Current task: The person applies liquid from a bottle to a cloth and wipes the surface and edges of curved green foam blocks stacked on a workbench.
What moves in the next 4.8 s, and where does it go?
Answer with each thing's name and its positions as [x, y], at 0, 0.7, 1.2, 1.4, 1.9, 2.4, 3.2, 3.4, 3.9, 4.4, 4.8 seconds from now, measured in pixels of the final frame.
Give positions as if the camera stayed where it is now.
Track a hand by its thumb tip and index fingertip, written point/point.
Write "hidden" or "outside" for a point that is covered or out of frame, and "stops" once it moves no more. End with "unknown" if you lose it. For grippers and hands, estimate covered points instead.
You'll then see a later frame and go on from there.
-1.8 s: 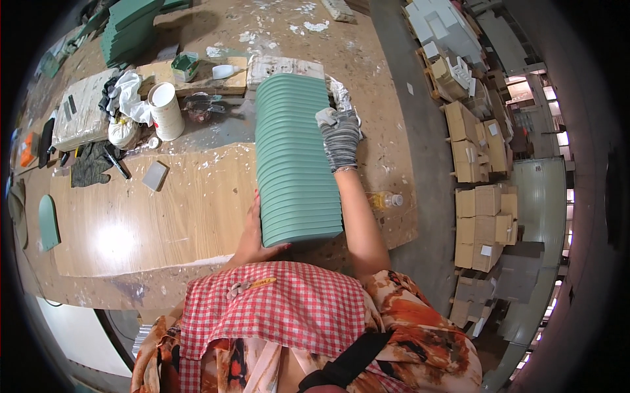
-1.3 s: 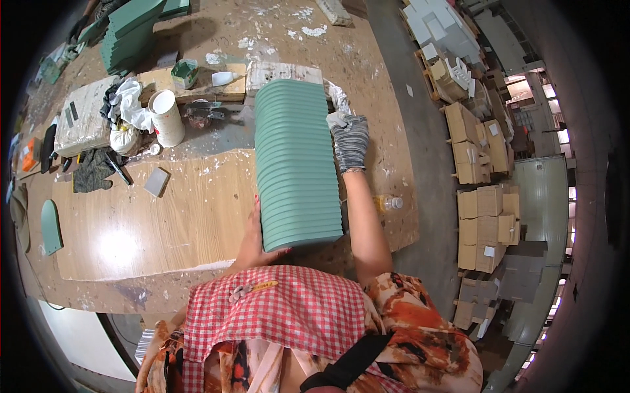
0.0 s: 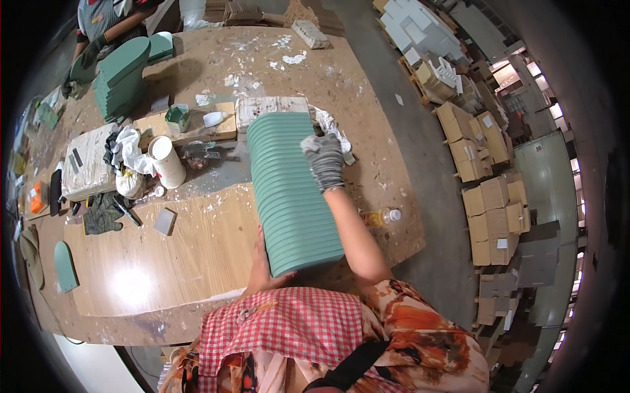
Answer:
small gray sanding pad: [307, 143] [318, 141] [322, 140] [311, 140] [262, 144] [297, 139] [316, 137] [306, 134] [276, 133] [255, 147] [268, 136]
right hand: [301, 145]/[304, 143] [317, 143]/[324, 138] [318, 142]/[322, 137] [319, 134]/[318, 130] [262, 154]/[263, 144] [297, 143]/[300, 138] [318, 132]/[321, 117] [303, 134]/[308, 131] [274, 134]/[280, 133] [250, 156]/[255, 149] [268, 139]/[270, 137]

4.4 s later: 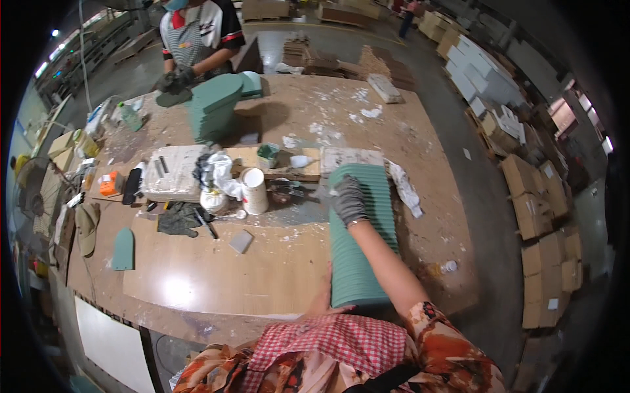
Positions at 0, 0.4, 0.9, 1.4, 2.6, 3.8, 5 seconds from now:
small gray sanding pad: [334, 192] [346, 182] [391, 186] [368, 185] [341, 184] [337, 180] [393, 179]
right hand: [329, 199]/[333, 193] [346, 185]/[348, 184] [393, 185]/[396, 182] [372, 180]/[373, 188] [340, 187]/[343, 185] [338, 183]/[343, 181] [395, 180]/[395, 175]

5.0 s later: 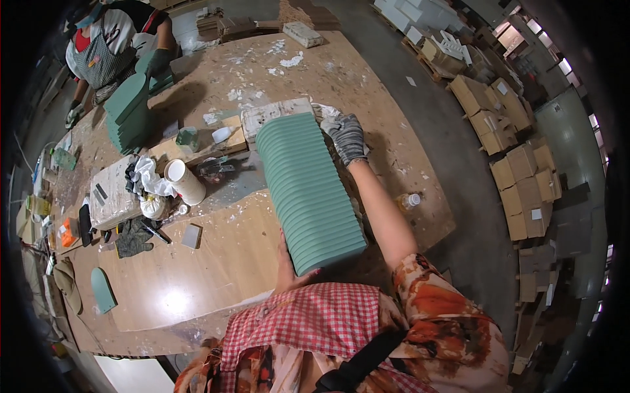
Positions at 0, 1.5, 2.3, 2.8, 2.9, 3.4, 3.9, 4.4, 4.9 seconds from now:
small gray sanding pad: [328, 123] [312, 124] [341, 117] [250, 143] [251, 142] [303, 122] [336, 116] [277, 124] [248, 139]
right hand: [329, 124]/[329, 119] [327, 119]/[328, 119] [305, 120]/[307, 122] [257, 142]/[260, 138] [256, 143]/[259, 141] [304, 125]/[309, 128] [332, 113]/[335, 118] [277, 123]/[281, 124] [254, 139]/[257, 138]

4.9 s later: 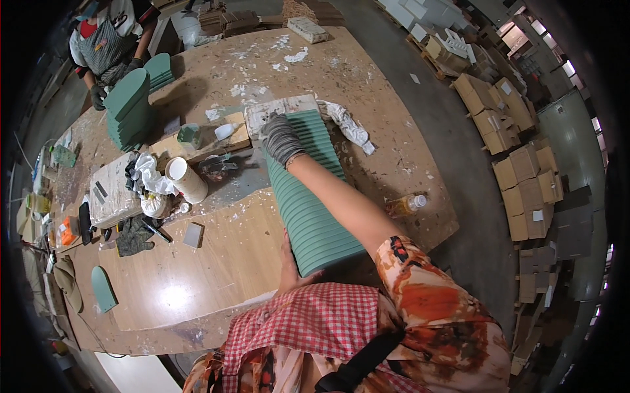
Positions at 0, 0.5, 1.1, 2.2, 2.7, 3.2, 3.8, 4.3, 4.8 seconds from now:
small gray sanding pad: [263, 131] [341, 109] [306, 116] [338, 106] [339, 110] [332, 108] [322, 110] [314, 111] [344, 106]
right hand: [269, 131]/[272, 130] [345, 108]/[345, 111] [308, 115]/[313, 115] [336, 106]/[340, 109] [333, 110]/[339, 108] [327, 109]/[332, 106] [270, 128]/[271, 122] [306, 109]/[312, 108] [338, 107]/[342, 103]

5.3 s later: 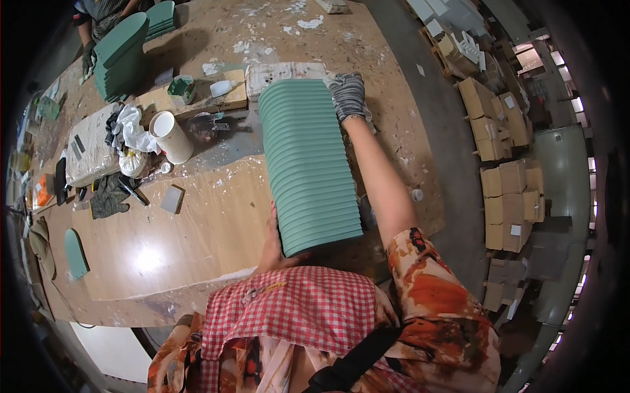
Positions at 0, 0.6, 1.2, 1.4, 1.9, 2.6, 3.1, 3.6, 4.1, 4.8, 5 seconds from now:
small gray sanding pad: [330, 80] [331, 82] [332, 84] [338, 85] [364, 150] [336, 123] [330, 121] [351, 132] [357, 208] [320, 233] [351, 224]
left hand: [308, 255]/[271, 206] [307, 255]/[270, 208] [307, 256]/[270, 208] [306, 254]/[270, 207] [301, 249]/[269, 207] [298, 246]/[267, 203] [300, 242]/[272, 199] unknown
right hand: [326, 79]/[328, 78] [257, 95]/[256, 86] [329, 80]/[331, 81] [341, 87]/[342, 85] [367, 163]/[366, 156] [332, 125]/[332, 123] [327, 122]/[332, 119] [348, 134]/[349, 130] [349, 214]/[358, 201] [313, 240]/[317, 224] [344, 229]/[353, 214]

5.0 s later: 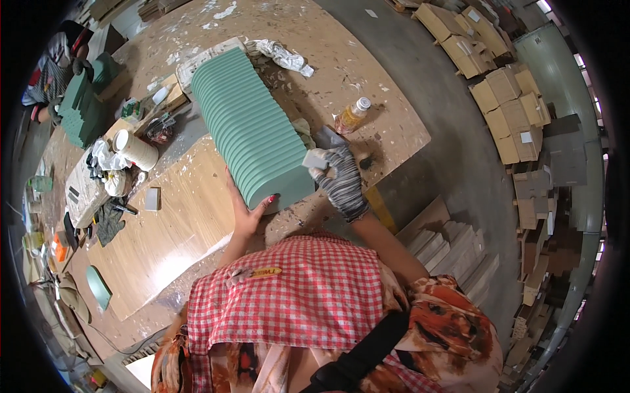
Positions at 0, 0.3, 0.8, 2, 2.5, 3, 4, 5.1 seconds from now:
small gray sanding pad: [315, 159] [323, 155] [323, 150] [188, 124] [193, 113] stops
green-stained white wiping cloth: [304, 133] [304, 133] [304, 133] [304, 133] [295, 117] [272, 178] [290, 150] [279, 148]
left hand: [270, 199]/[228, 170] [269, 199]/[228, 170] [270, 200]/[225, 174] [195, 135]/[181, 134] [205, 167]/[188, 155] [276, 206]/[229, 174] [271, 203]/[225, 175] [275, 203]/[230, 171]
right hand: [315, 169]/[317, 151] [319, 164]/[328, 146] [332, 151]/[330, 143] [291, 96]/[287, 88] [302, 123]/[302, 118] [283, 191]/[266, 173] [300, 155]/[294, 141] [291, 158]/[279, 138]

